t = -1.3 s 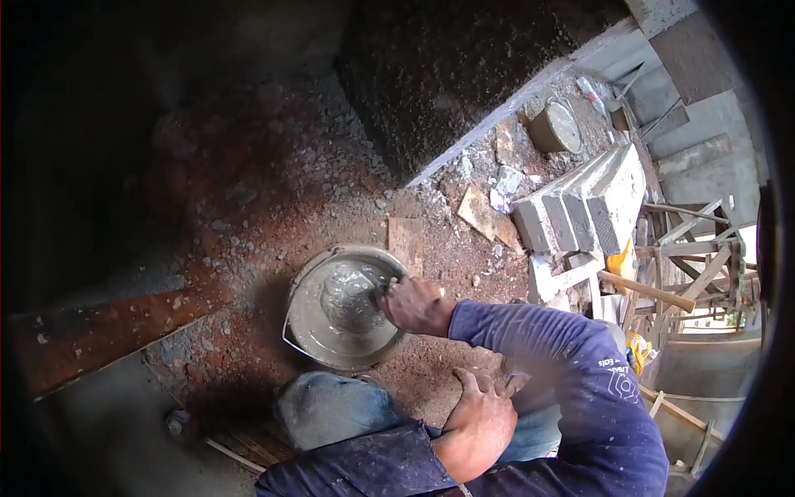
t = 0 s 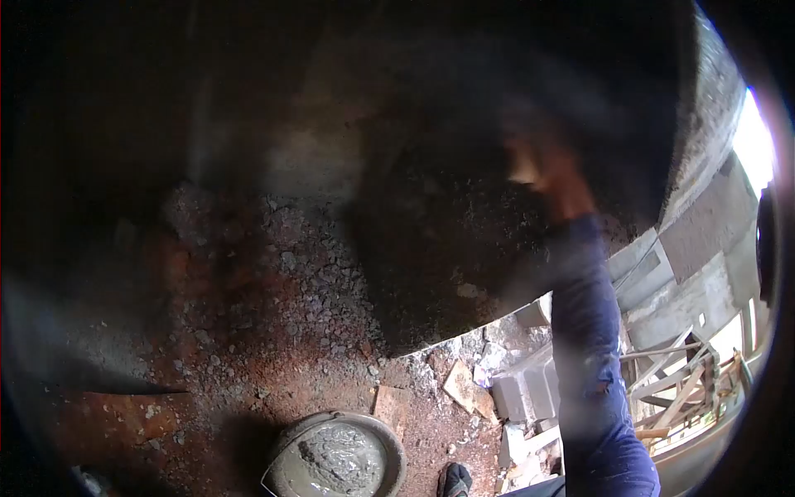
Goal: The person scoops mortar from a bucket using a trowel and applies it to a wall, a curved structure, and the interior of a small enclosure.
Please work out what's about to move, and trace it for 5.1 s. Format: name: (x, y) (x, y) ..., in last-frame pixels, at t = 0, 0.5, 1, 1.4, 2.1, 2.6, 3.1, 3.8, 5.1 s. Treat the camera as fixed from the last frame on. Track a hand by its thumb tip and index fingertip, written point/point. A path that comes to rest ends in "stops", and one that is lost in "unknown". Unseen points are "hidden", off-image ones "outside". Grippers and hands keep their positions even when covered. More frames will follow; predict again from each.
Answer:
metal trowel with wooden handle: hidden (382, 444) (382, 463) (337, 461) (374, 315) (397, 441) (358, 464) (402, 441) (580, 242)

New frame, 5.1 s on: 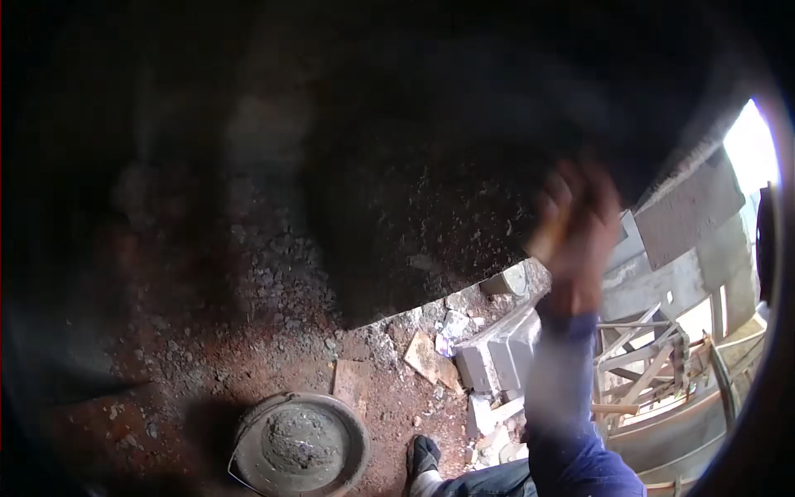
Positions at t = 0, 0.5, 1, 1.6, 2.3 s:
metal trowel with wooden handle: (547, 221) (366, 426) (340, 442) (303, 298) (343, 435)
right hand: (519, 211)/(490, 207) (396, 447)/(399, 437) (390, 459)/(389, 452) (420, 362)/(399, 345) (375, 461)/(363, 452)

